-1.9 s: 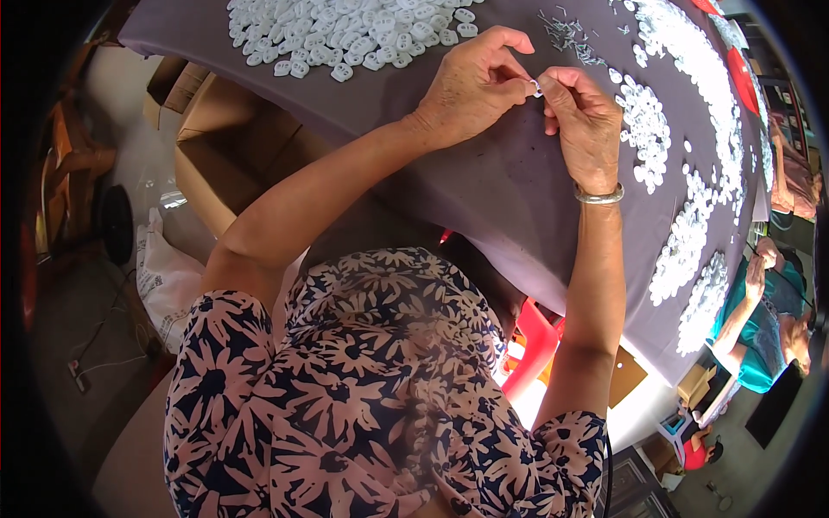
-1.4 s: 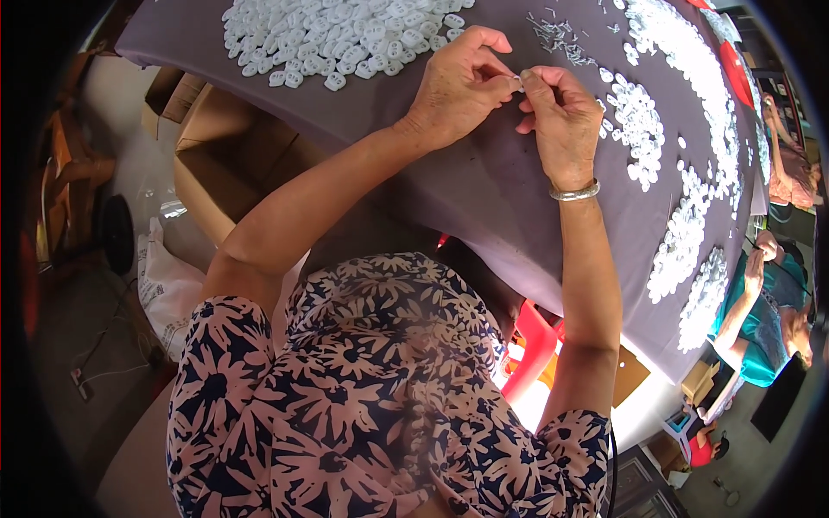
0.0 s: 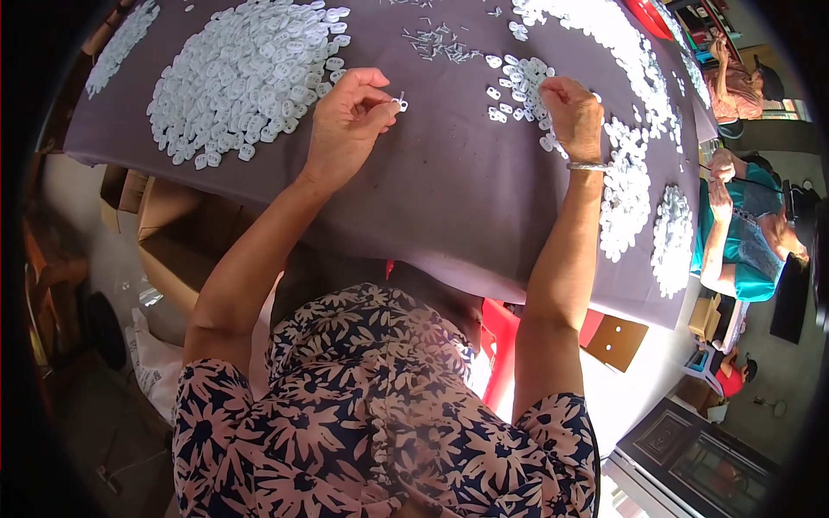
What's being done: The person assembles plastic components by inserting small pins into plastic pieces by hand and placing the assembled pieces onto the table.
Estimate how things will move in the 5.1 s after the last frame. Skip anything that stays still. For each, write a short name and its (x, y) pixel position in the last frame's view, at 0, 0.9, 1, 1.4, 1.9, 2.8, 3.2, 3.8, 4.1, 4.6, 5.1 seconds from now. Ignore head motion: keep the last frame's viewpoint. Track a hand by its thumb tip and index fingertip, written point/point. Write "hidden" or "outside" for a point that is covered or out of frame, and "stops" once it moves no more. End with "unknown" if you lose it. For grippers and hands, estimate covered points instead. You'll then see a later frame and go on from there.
small white plastic insert: (402, 105) (404, 106) (404, 106) (405, 106) (405, 106) (410, 107) (418, 117) stops
small metal pin: (402, 96) (405, 97) (406, 97) (406, 97) (406, 97) (412, 98) (421, 108) (421, 111) (421, 111) hidden hidden
white plastic shell with holes: hidden hidden hidden hidden (440, 110) (453, 94) (433, 93) (428, 98) (428, 99) (426, 100) (421, 107)
left hand: (397, 104)/(389, 85) (398, 107)/(392, 87) (398, 108)/(391, 87) (400, 107)/(393, 86) (400, 108)/(392, 87) (405, 110)/(398, 91) (411, 117)/(407, 91) stops
right hand: (544, 91)/(546, 86) (524, 87)/(529, 84) (524, 86)/(529, 82) (519, 84)/(525, 87) (449, 105)/(445, 98) (461, 91)/(454, 83) (445, 90)/(434, 81) (442, 96)/(428, 87) (441, 97)/(428, 87) (439, 95)/(428, 86) (434, 99)/(423, 90)

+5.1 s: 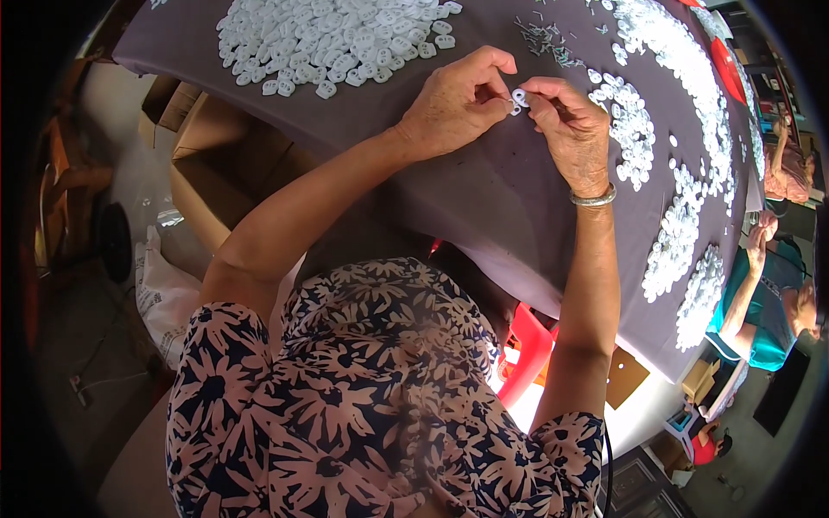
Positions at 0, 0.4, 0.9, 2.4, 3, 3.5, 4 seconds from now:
white plastic shell with holes: (519, 98) (513, 96) (517, 96) (511, 120) (507, 113) hidden hidden
left hand: (504, 105)/(511, 75) (504, 101)/(507, 69) (507, 99)/(506, 69) (506, 109)/(531, 98) (498, 102)/(521, 88) outside (498, 72)/(469, 112)
right hand: (534, 95)/(526, 82) (523, 98)/(517, 88) (509, 111)/(516, 92) (495, 120)/(517, 119) (488, 113)/(516, 116) (497, 110)/(527, 119) (595, 104)/(599, 104)

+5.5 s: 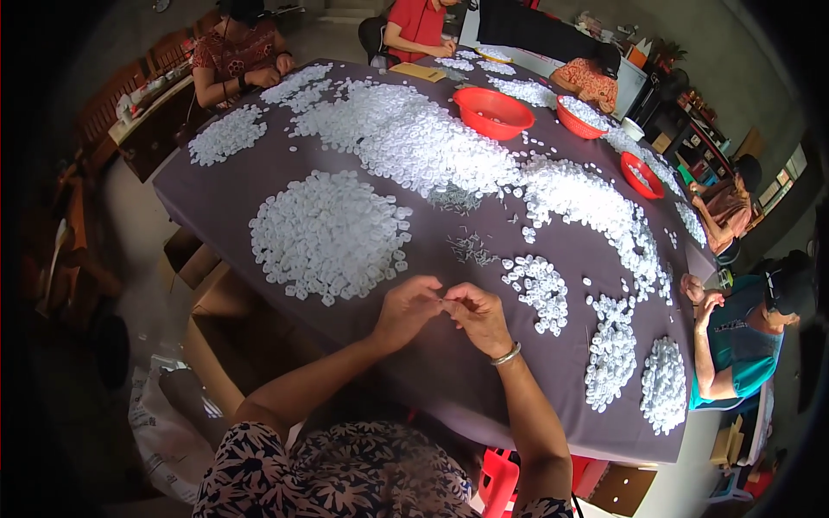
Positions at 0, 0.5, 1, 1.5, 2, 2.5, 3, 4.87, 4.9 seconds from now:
right hand: (446, 302)/(446, 302) (450, 296)/(449, 290) (453, 300)/(448, 300) (451, 300)/(447, 300) (455, 306)/(455, 299) (452, 308)/(456, 306) (449, 312)/(452, 314) (476, 281)/(476, 284) (477, 281)/(477, 284)

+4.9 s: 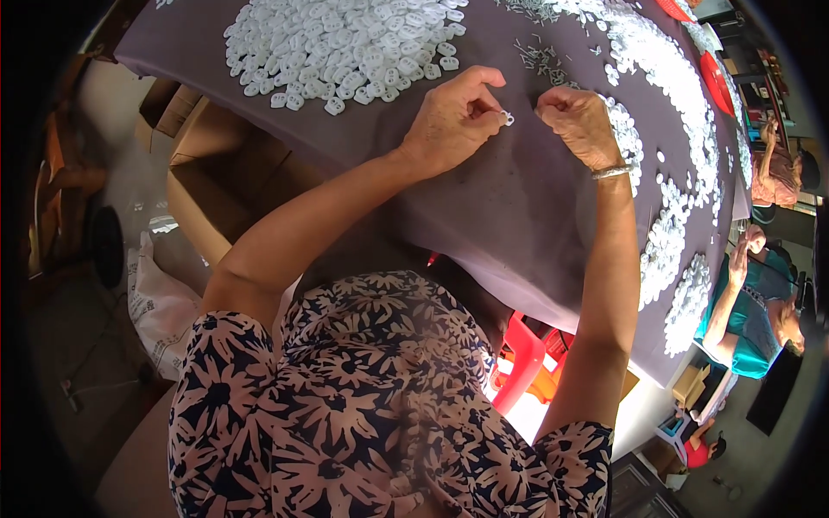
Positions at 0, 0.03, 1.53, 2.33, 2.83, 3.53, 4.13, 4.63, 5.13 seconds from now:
small metal pin: hidden hidden (547, 113) (531, 129) stops
small metal pin: hidden hidden hidden (546, 109) (539, 110) (520, 120) (514, 118) (503, 113) (509, 112)
right hand: (542, 111)/(542, 114) (543, 111)/(542, 113) (550, 107)/(546, 108) (556, 106)/(550, 104) (539, 112)/(543, 113) (529, 109)/(521, 108) (521, 113)/(517, 109) (513, 111)/(506, 108) (587, 110)/(583, 106)

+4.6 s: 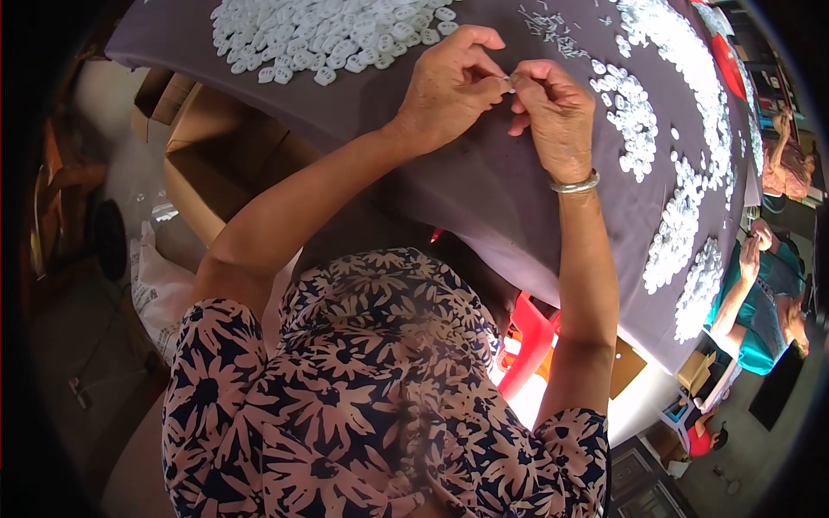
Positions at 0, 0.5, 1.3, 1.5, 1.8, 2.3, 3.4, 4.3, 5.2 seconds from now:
small white plastic insert: (509, 85) (509, 87) (513, 91) (513, 91) (513, 89) (512, 93) (517, 101) stops
small metal pin: (508, 79) (513, 79) (516, 82) (517, 82) (517, 81) (517, 85) (522, 93) (525, 98) hidden
white plastic shell with holes: hidden hidden (591, 92) (584, 102) (575, 105) (565, 91) hidden (530, 88) (519, 91)
left hand: (506, 85)/(501, 51) (504, 87)/(499, 56) (507, 91)/(504, 64) (509, 89)/(508, 63) (507, 90)/(506, 65) (504, 93)/(503, 69) (513, 101)/(513, 72) stops
right hand: (518, 77)/(511, 75) (598, 78)/(593, 75) (601, 96)/(603, 88) (590, 110)/(595, 99) (587, 113)/(589, 105) (567, 90)/(572, 87) unknown

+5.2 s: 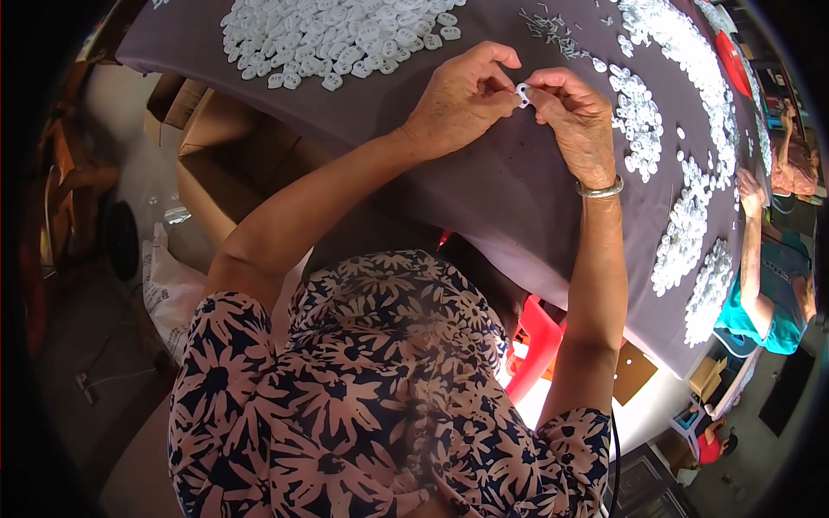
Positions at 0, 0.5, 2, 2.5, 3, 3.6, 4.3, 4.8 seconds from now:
small white plastic insert: hidden hidden (607, 114) (607, 114) (607, 114) (607, 114) (601, 111) (591, 97)
left hand: (517, 100)/(517, 68) (515, 99)/(518, 70) (510, 104)/(536, 82) (501, 100)/(528, 80) outside outside (522, 109)/(525, 101) (524, 103)/(531, 84)
right hand: (532, 91)/(528, 83) (524, 107)/(526, 87) (494, 117)/(523, 117) (494, 111)/(514, 111) (502, 93)/(533, 109) (617, 82)/(622, 78) (606, 114)/(612, 108) (590, 95)/(593, 91)

